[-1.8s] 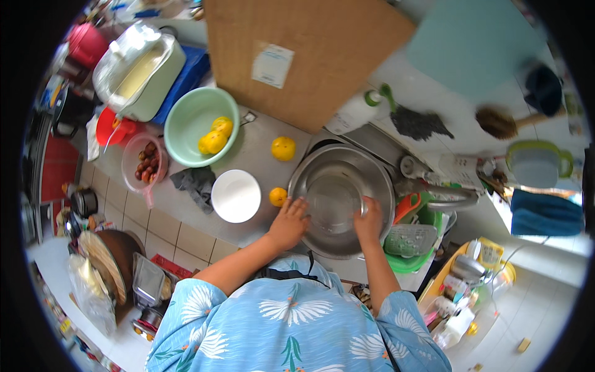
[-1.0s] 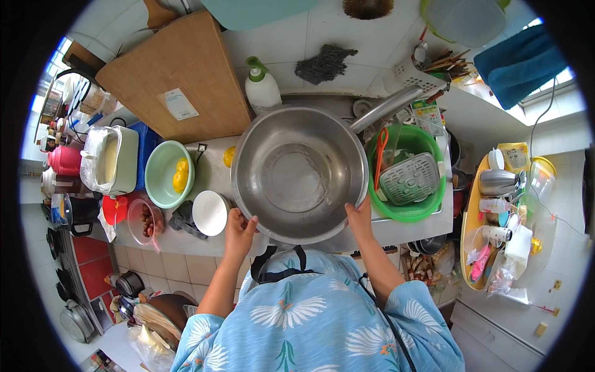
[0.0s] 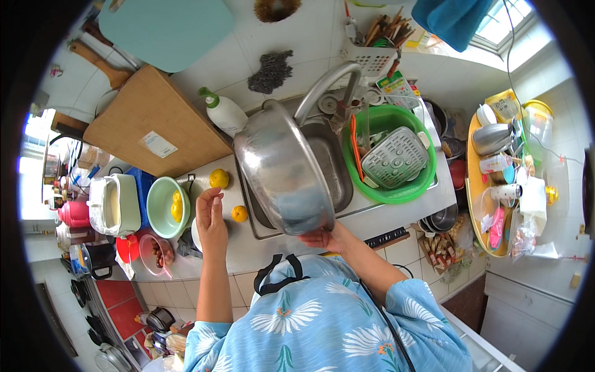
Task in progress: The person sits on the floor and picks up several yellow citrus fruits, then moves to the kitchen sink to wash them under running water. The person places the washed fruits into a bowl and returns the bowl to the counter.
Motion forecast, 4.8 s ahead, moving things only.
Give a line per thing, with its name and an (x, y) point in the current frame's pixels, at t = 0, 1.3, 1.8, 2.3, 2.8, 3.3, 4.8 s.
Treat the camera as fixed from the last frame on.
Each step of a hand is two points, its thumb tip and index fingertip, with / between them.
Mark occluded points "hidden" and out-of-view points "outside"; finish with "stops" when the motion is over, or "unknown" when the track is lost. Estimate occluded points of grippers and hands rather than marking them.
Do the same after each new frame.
large steel basin: (284, 169) (296, 252) (429, 295) (461, 225) (455, 211) (455, 217) (455, 217)
left hand: (216, 198)/(218, 189) (230, 222)/(233, 211) (274, 228)/(269, 211) (291, 246)/(270, 231) (295, 256)/(270, 231) (297, 253)/(271, 232) (279, 220)/(278, 209)
right hand: (318, 217)/(304, 226) (338, 266)/(367, 246) (412, 321)/(432, 317) (429, 252)/(434, 261) (431, 233)/(430, 236) (406, 252)/(408, 250) (316, 179)/(316, 162)

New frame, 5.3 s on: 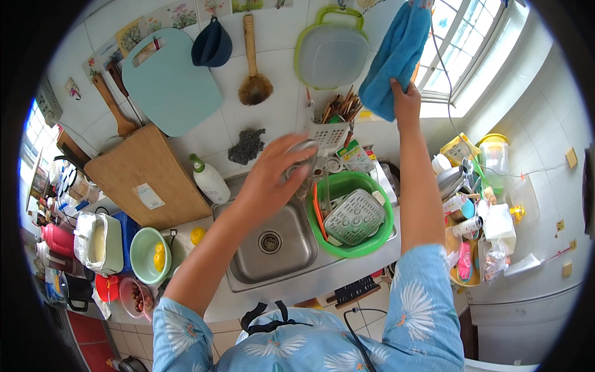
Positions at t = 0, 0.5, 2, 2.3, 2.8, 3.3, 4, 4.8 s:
blue hand towel: (395, 60) (420, 36) (389, 88) stops
perforated steel tray with white handles: (354, 217) (354, 217) (349, 217) (348, 220) (352, 236) (358, 240) (360, 237) (341, 223)
plain white bowl: hidden hidden hidden hidden (362, 220) (362, 220) (365, 226) (293, 243)
left hand: (300, 170)/(307, 146) (385, 49)/(391, 65) (230, 328)/(229, 320) (238, 316)/(238, 308) (284, 269)/(280, 258) (341, 251)/(342, 230) (343, 252)/(352, 244) (276, 239)/(279, 237)
right hand: (390, 79)/(393, 80) (399, 69)/(397, 57) (375, 205)/(373, 187) (373, 207)/(367, 198) (380, 238)/(378, 234) (382, 224)/(380, 222) (372, 221)/(372, 219) (340, 231)/(338, 234)

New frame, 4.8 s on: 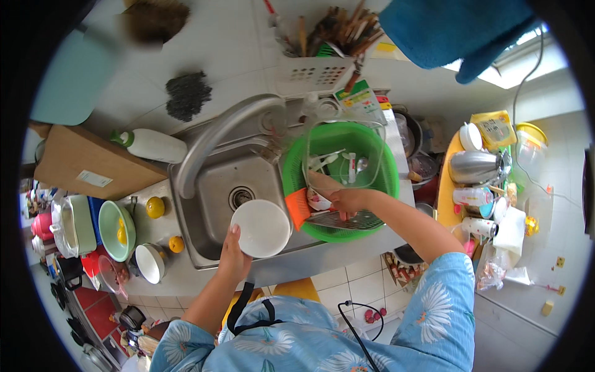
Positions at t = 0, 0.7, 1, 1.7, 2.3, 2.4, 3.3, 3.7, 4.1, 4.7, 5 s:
perforated steel tray with white handles: (344, 219) (344, 219) (344, 219) (344, 219) (344, 219) (344, 219) (358, 224) (332, 259) (267, 269) (274, 275) (290, 279)
plain white bowl: (259, 229) (193, 272) (146, 279) (149, 260) stops
small white bowl with red pattern: (319, 199) (327, 197) (332, 181) (146, 278) (149, 266) stops
red chopsticks: (360, 201) (360, 201) (360, 201) (360, 201) (360, 201) (360, 201) (360, 201) (360, 201) (329, 210) (351, 209) (379, 178)
left hand: (237, 224)/(246, 214) (182, 271)/(182, 260) (141, 282)/(145, 280) (151, 259)/(147, 257) (125, 266)/(127, 260) (125, 266)/(127, 260) (331, 233)/(344, 211) (292, 291)/(304, 280) (235, 320)/(242, 305) (242, 320)/(249, 306) (257, 315)/(264, 306)
right hand: (331, 206)/(329, 206) (331, 189)/(343, 195) (348, 181)/(357, 179) (166, 286)/(165, 284) (163, 272)/(164, 270) (173, 272)/(169, 267) (373, 247)/(373, 239) (374, 221)/(368, 209) (350, 205)/(349, 199) (369, 214)/(369, 210) (403, 197)/(405, 192)

